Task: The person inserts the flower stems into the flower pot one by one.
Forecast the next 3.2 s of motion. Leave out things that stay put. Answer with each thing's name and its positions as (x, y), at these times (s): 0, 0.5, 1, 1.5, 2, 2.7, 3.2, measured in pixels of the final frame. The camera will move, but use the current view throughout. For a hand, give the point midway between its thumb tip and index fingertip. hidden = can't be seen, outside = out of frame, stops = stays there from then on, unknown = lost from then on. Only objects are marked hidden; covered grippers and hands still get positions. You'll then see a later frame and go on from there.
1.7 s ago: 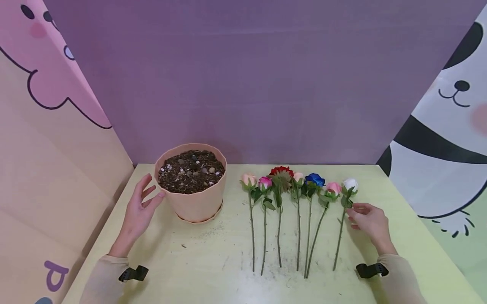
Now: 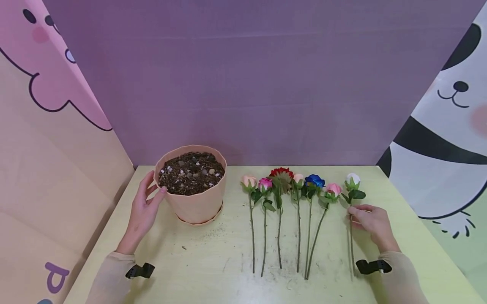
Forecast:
white rose: (351, 207) (355, 186) (357, 169) (348, 149) (344, 132) (313, 109) (279, 102)
right hand: (354, 206) (357, 190) (357, 175) (345, 155) (339, 140) (307, 117) (277, 111)

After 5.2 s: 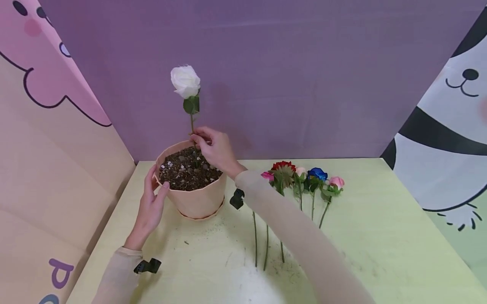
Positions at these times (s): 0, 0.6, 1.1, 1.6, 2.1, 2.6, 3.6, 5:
white rose: (192, 118) (193, 118) (200, 113) (194, 115) (186, 120) (202, 130) stops
right hand: (203, 136) (204, 140) (209, 135) (207, 141) (206, 144) (204, 140) (252, 146) (291, 203)

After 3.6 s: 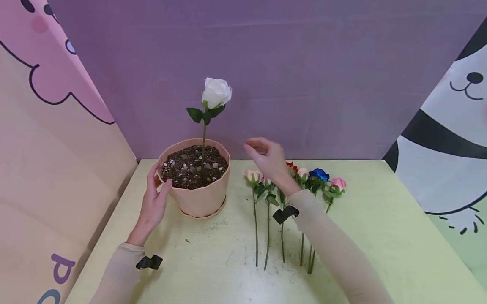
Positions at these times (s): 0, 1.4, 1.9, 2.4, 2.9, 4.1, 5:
red daisy-like flower: (282, 201) (284, 201) (283, 200) (288, 181) (290, 161) (251, 99) (219, 112)
right hand: (254, 146) (292, 203) (291, 203) (293, 188) (293, 168) (252, 111) (226, 126)

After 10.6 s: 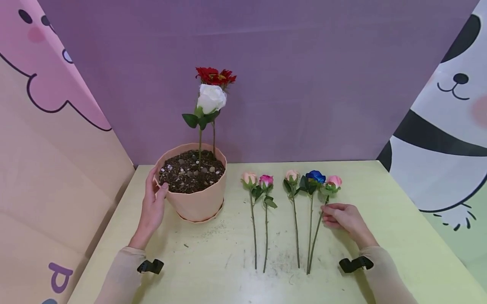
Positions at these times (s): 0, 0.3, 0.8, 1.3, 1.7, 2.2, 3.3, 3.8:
pink rose: (325, 205) (328, 199) (336, 183) (329, 165) (322, 149) (305, 123) (249, 93) (229, 102)
right hand: (328, 206) (329, 199) (337, 185) (332, 166) (324, 150) (306, 130) (254, 104) (236, 110)

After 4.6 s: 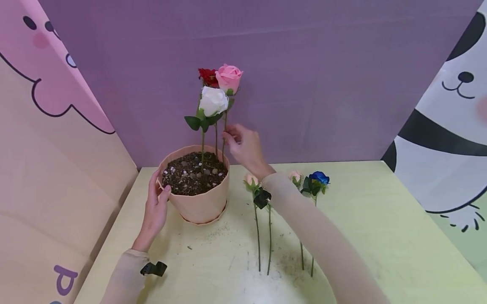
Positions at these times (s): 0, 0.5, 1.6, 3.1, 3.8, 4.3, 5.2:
pink rose: (226, 117) (217, 123) (226, 123) stops
right hand: (233, 134) (227, 139) (233, 138) (257, 142) (278, 153) (291, 161) (310, 184)

